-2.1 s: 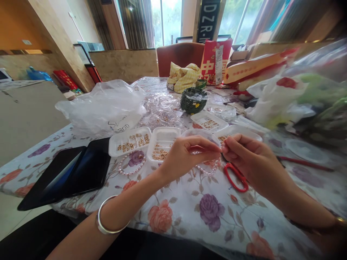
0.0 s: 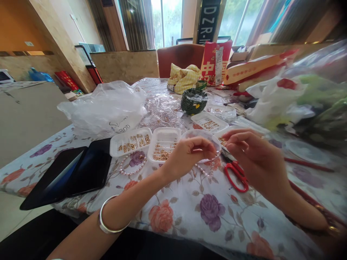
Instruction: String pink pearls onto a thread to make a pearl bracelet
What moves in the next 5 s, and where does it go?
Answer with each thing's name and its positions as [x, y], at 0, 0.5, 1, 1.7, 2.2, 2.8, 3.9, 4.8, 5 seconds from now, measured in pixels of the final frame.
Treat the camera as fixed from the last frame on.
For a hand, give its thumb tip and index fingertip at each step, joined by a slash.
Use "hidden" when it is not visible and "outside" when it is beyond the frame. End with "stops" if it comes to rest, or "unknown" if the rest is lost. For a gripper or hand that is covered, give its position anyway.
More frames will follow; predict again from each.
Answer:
right hand: [228, 145]/[228, 147] [225, 143]/[217, 146] [228, 141]/[221, 147] [224, 150]/[225, 153] [229, 145]/[230, 149] [229, 145]/[227, 148] [226, 147]/[229, 146] [222, 145]/[224, 142] [223, 146]/[227, 143]

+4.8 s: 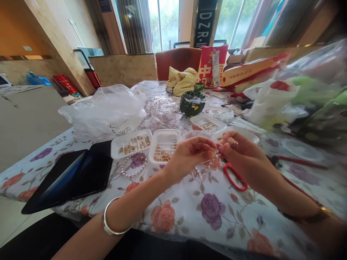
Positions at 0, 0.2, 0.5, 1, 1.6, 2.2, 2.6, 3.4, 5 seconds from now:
pink pearl strand on thread: [211, 165] [214, 166] [213, 164] [215, 165] [218, 167] [220, 167] [220, 164] [219, 166] [207, 162]
left hand: [219, 153]/[216, 151] [219, 156]/[217, 154] [216, 150]/[214, 149] [214, 146]/[211, 145] [220, 155]/[214, 153] [220, 148]/[216, 152] [224, 164]/[218, 155] [222, 163]/[214, 156] [208, 152]/[208, 140]
right hand: [221, 145]/[223, 142] [222, 146]/[226, 143] [223, 142]/[228, 142] [225, 140]/[220, 140] [224, 145]/[224, 150] [226, 145]/[223, 148] [224, 149]/[222, 154] [221, 149]/[216, 152] unknown

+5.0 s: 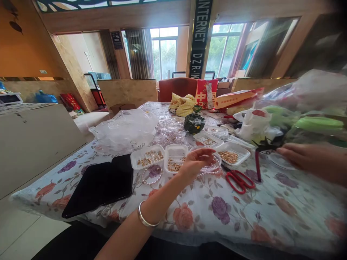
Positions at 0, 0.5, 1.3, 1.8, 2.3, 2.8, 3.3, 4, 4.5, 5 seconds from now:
pink pearl strand on thread: [216, 167] [216, 167] [213, 164] [210, 161] stops
red-handled pliers: hidden [252, 148] [239, 142] [233, 147] [230, 152] [229, 152] [229, 152] [230, 152] [227, 150] [227, 150]
left hand: [216, 159]/[215, 152] [217, 159]/[215, 153] [216, 156]/[208, 152] [212, 151]/[204, 149] [215, 156]/[205, 150] [215, 156]/[206, 151] [215, 158]/[206, 150] [214, 158]/[206, 150] [202, 151]/[200, 151] [200, 153]/[200, 159]

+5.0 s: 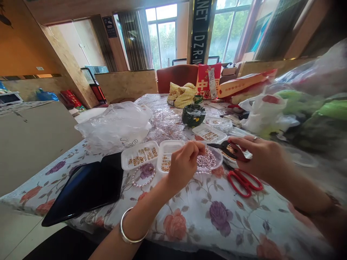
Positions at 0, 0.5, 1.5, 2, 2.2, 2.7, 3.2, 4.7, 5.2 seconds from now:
left hand: [194, 153]/[194, 162] [206, 149]/[205, 147] [206, 144]/[202, 150] [206, 143]/[199, 150] [205, 145]/[198, 151] [205, 146]/[200, 149] [206, 149]/[200, 151] [197, 140]/[194, 146] [199, 140]/[202, 148]
right hand: [238, 151]/[226, 143] [240, 148]/[229, 138] [237, 150]/[226, 139] [234, 152]/[224, 142] [237, 151]/[226, 142] [236, 152]/[226, 143] [235, 153]/[227, 143] [228, 153]/[221, 143] [235, 152]/[226, 141]

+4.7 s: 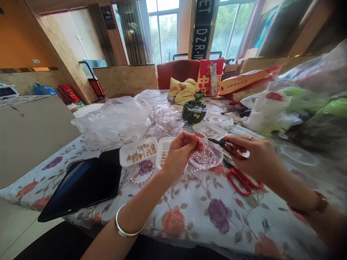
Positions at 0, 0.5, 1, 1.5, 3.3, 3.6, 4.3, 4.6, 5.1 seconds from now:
pink pearl strand on thread: [203, 157] [203, 158] [204, 163] [203, 165] [206, 173] [206, 174] [210, 171] stops
red-handled pliers: [227, 145] [229, 145] [227, 147] [226, 148] [284, 174] [286, 173] [294, 169] stops
left hand: [198, 137]/[194, 143] [200, 136]/[202, 145] [209, 147]/[204, 153] [211, 148]/[204, 156] [197, 138]/[198, 144] [198, 138]/[199, 145] [212, 146]/[210, 156] [215, 148]/[217, 157] [221, 153]/[219, 148]
right hand: [229, 150]/[222, 140] [236, 150]/[227, 139] [235, 152]/[227, 141] [235, 151]/[227, 140] [275, 177]/[290, 182] unknown

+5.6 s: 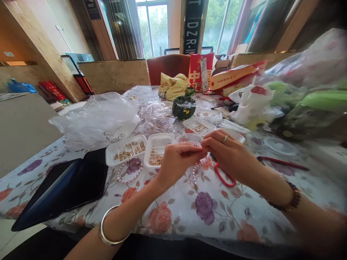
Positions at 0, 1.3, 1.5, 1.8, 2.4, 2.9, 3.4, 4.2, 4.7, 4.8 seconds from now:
pink pearl strand on thread: [196, 167] [198, 167] [208, 168] [208, 168] [204, 167] [199, 167] [203, 166] stops
left hand: [206, 154]/[207, 152] [204, 150]/[196, 146] [202, 148]/[198, 145] [198, 147]/[198, 150] [201, 146]/[195, 153] [201, 152]/[197, 158] [204, 152]/[199, 159] [195, 143]/[192, 150] [196, 143]/[192, 150] [199, 146]/[193, 152]
right hand: [209, 148]/[202, 153] [203, 148]/[196, 147] [204, 147]/[198, 148] [206, 146]/[201, 147] [206, 148]/[202, 153] [205, 151]/[201, 153] [206, 149]/[202, 151] [207, 145]/[199, 149] [207, 144]/[204, 149] [207, 145]/[204, 151]

